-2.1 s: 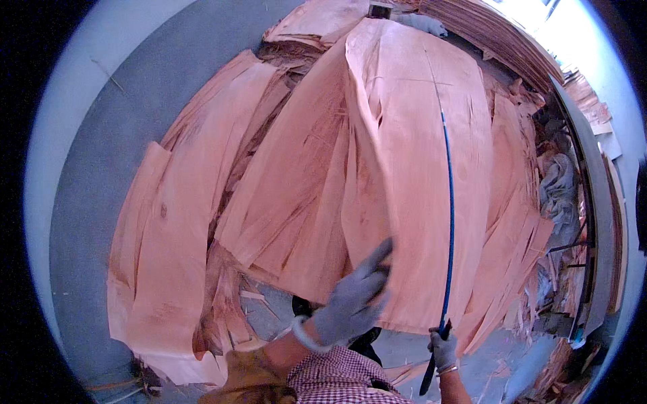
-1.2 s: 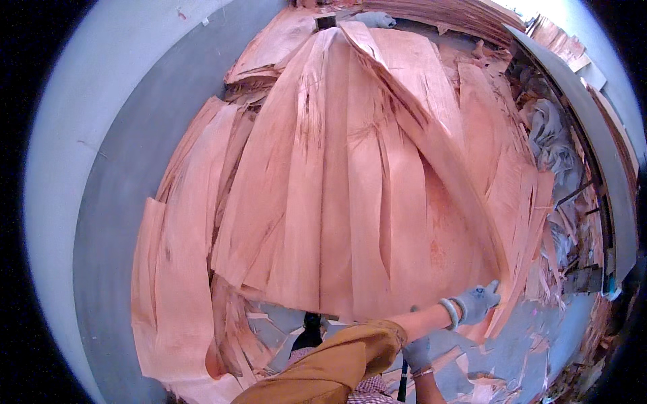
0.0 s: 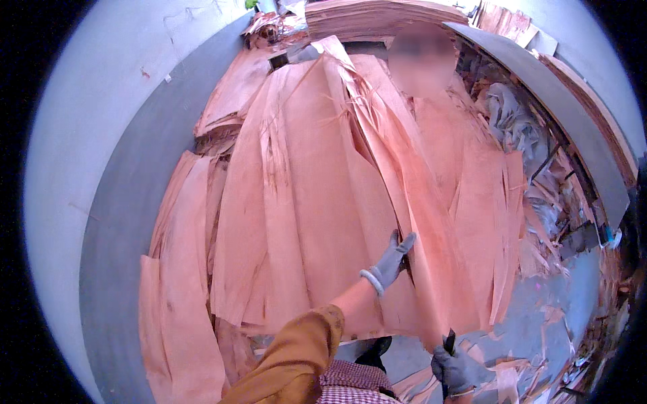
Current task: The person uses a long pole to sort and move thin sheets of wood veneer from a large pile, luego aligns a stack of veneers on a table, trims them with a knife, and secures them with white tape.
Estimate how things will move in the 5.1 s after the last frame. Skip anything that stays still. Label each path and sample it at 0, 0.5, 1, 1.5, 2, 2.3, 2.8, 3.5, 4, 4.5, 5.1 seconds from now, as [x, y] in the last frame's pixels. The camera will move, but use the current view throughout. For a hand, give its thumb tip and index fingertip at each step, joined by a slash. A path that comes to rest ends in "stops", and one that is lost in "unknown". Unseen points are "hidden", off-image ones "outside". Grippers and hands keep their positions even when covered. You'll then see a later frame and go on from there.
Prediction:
long blue pole: [446, 390] hidden hidden hidden hidden hidden [439, 358] [507, 332] [467, 350] [404, 399] [428, 360]
small dark knife: [450, 341] [427, 333] [384, 374] outside [406, 388] [427, 321] [434, 292] [452, 295] [466, 297] [412, 347] [431, 386]
wide torn veneer sheet: [420, 202] [394, 193] [332, 208] [230, 193] [264, 148] [320, 184] [331, 214] [316, 247] [274, 219] [323, 222] [349, 224]
left hand: [408, 235]/[406, 232] [397, 234]/[388, 230] [335, 242]/[332, 240] [267, 265]/[267, 263] [400, 243]/[379, 238] [370, 270]/[363, 261] [313, 366]/[314, 366] [269, 309]/[285, 301] [208, 276]/[183, 274] [240, 334]/[237, 326] [313, 352]/[316, 355]
right hand: [438, 347]/[435, 345] [415, 341]/[413, 342] [367, 379]/[368, 377] outside [391, 388]/[385, 399] [414, 324]/[423, 309] [425, 295]/[434, 281] [494, 268]/[496, 276] [457, 306]/[460, 315] [403, 352]/[412, 341] [429, 385]/[430, 386]

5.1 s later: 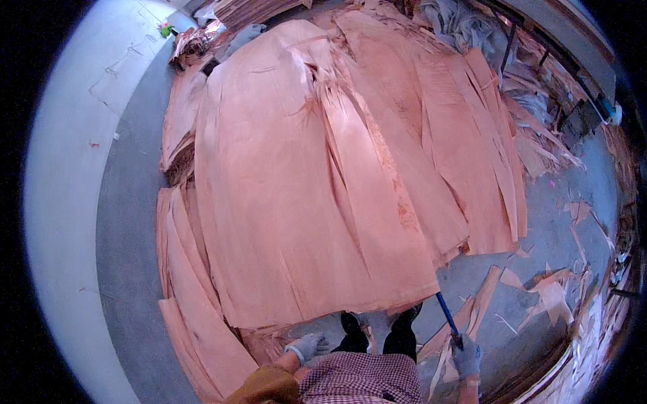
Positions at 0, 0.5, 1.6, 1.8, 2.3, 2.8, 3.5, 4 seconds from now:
long blue pole: [446, 311] [472, 303] hidden hidden [434, 331] [446, 309] [403, 307] [371, 258]
small dark knife: [458, 341] [490, 341] [438, 307] [442, 317] [424, 281] [461, 339] [436, 340] [411, 339]
wide torn veneer sheet: [298, 187] [325, 203] [285, 201] [294, 209] [311, 215] [334, 212] [339, 188] [280, 196]
left hand: [321, 333]/[328, 335] [315, 330]/[328, 334] [231, 332]/[238, 329] [258, 352]/[257, 351] [269, 338]/[276, 338] [368, 324]/[362, 307] [367, 289]/[374, 280] [205, 240]/[221, 231]
right hand: [455, 342]/[457, 341] [485, 339]/[489, 339] [425, 311]/[433, 297] [432, 322]/[441, 307] [414, 285]/[422, 272] [454, 339]/[458, 339] [415, 351]/[414, 351] [401, 346]/[398, 348]

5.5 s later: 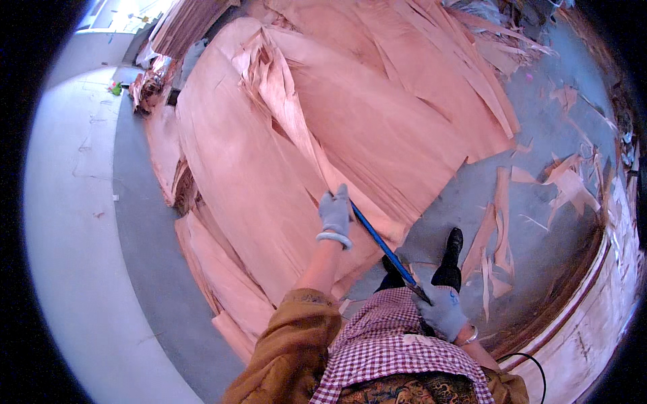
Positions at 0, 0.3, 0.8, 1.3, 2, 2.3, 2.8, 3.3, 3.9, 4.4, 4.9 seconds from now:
long blue pole: [376, 238] [363, 202] [388, 210] [388, 210] [401, 279] [409, 284] [397, 289] [391, 310] [392, 261] [434, 235] [482, 297]
small dark knife: [422, 294] [443, 292] [483, 289] [513, 284] [499, 388] [500, 394] [485, 401] outside [515, 396] hidden hidden
wide torn veneer sheet: [273, 167] [263, 159] [257, 156] [267, 149] [261, 135] [260, 134] [272, 131] [289, 194] stops
left hand: [347, 188]/[342, 194] [293, 190]/[290, 199] [286, 173]/[285, 183] [253, 166]/[255, 165] [242, 161]/[247, 164] [244, 158]/[249, 162] [253, 154]/[256, 159] [374, 266]/[380, 244] [426, 303]/[415, 299] [473, 280]/[473, 272] [472, 248]/[475, 253]
right hand: [417, 301]/[420, 293] [436, 300]/[436, 292] [475, 277]/[473, 272] [512, 297]/[509, 298] [488, 400]/[478, 397] outside outside outside outside/[503, 398] [513, 334]/[517, 328] outside/[548, 403]

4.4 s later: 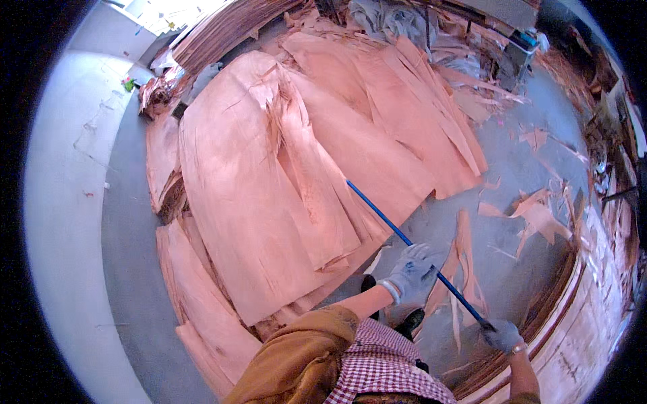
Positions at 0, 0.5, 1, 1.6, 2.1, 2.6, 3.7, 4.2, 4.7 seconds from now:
long blue pole: [394, 228] [441, 283] [458, 287] [491, 299] [520, 351] [486, 240] [349, 160] [320, 217] [303, 210]
small dark knife: hidden hidden hidden hidden hidden hidden [333, 123] [417, 209] [426, 184]
wide torn veneer sheet: [268, 182] [268, 182] [268, 182] [268, 182] [268, 182] [268, 182] [268, 182] [268, 182] [315, 173]
left hand: [432, 270]/[431, 264] [433, 255]/[436, 260] [499, 318]/[501, 325] [562, 349]/[555, 368] [519, 322]/[523, 329] [470, 201]/[474, 211] [424, 234]/[431, 235] [323, 198]/[326, 201] [348, 248]/[355, 251]
right hand: [483, 334]/[486, 330] outside outside [551, 401]/[556, 395] unknown

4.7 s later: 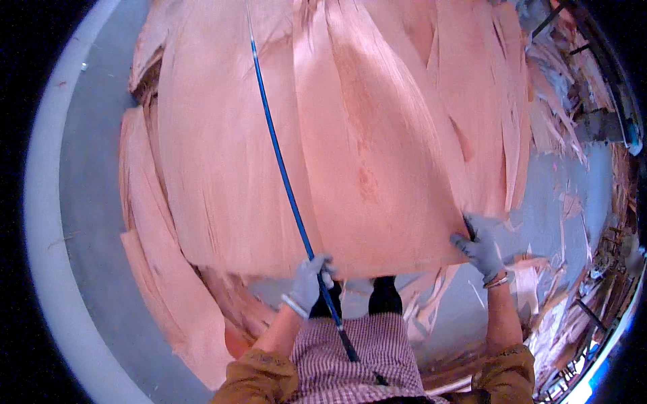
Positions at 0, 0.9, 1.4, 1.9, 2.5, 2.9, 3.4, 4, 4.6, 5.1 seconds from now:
long blue pole: [279, 162] [278, 188] [265, 189] [211, 131] [232, 145] [250, 132] [309, 67] [324, 137] [314, 150] [306, 151]
small dark knife: [469, 226] [380, 222] [386, 226] [260, 236] [284, 234] [308, 230] [407, 287] [350, 343] hidden hidden
wide torn veneer sheet: [313, 141] [306, 152] [300, 156] [239, 104] [216, 136] [243, 121] [192, 112] [163, 114] stops
left hand: [321, 256]/[329, 260] [330, 314]/[335, 311] [304, 297]/[309, 292] [268, 283]/[265, 276] [266, 292]/[268, 270] [261, 268]/[258, 250] [153, 234]/[157, 234] [143, 258]/[143, 255] [139, 258]/[137, 259] [133, 262]/[134, 263]
right hand: [451, 241]/[456, 218] [365, 231]/[381, 216] [372, 235]/[379, 227] [254, 251]/[256, 225] [276, 253]/[272, 236] [303, 236]/[286, 239] [384, 289]/[389, 295] [335, 339]/[340, 340] [322, 356]/[326, 358] [319, 330]/[325, 327]

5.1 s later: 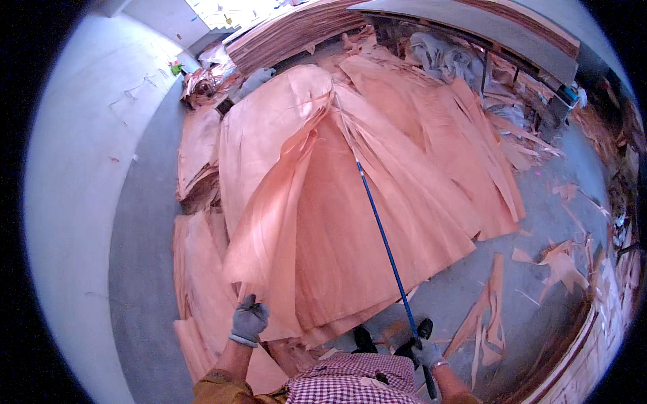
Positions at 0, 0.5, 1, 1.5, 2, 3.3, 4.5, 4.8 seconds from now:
long blue pole: [376, 217] [342, 208] [327, 201] [322, 218] [311, 220] [338, 368] [422, 375] [450, 373]
small dark knife: hidden [382, 313] [398, 296] [349, 282] hidden [266, 335] [442, 253] [432, 327]
wide torn veneer sheet: [278, 197] [279, 211] [285, 219] [294, 220] [289, 221] [273, 256] [347, 213] [353, 226]
left hand: [247, 298]/[249, 297] [261, 320]/[266, 320] [340, 330]/[345, 329] [373, 336]/[375, 331] [358, 339]/[363, 336] [361, 367]/[363, 365] [359, 314]/[364, 313] [375, 276]/[370, 279]
right hand: [412, 348]/[417, 346] [379, 318]/[382, 315] [387, 300]/[392, 301] [350, 283]/[353, 278] [365, 292]/[363, 291] [275, 331]/[273, 328] [449, 263]/[445, 251] [424, 334]/[430, 319]

